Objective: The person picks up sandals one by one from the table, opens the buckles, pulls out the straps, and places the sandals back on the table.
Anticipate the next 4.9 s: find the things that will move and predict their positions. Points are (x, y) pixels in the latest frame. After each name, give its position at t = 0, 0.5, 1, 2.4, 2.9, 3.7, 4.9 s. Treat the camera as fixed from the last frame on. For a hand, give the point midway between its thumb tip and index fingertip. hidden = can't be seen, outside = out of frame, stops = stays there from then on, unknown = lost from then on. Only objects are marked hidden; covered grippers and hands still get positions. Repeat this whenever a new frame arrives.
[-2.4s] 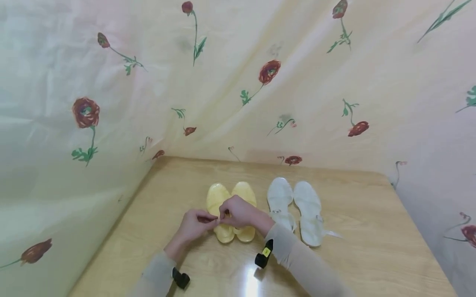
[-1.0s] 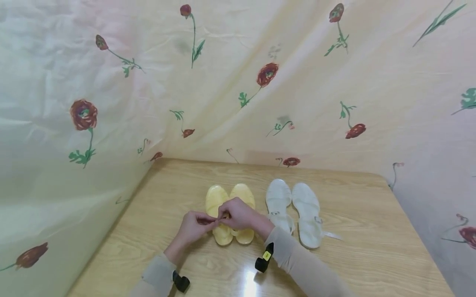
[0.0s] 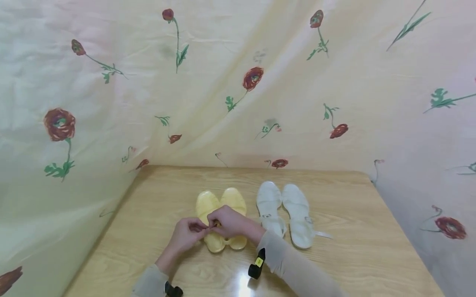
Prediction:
right hand: (219, 230) (218, 230) (219, 229) (219, 227) (223, 221) (218, 229) (222, 224)

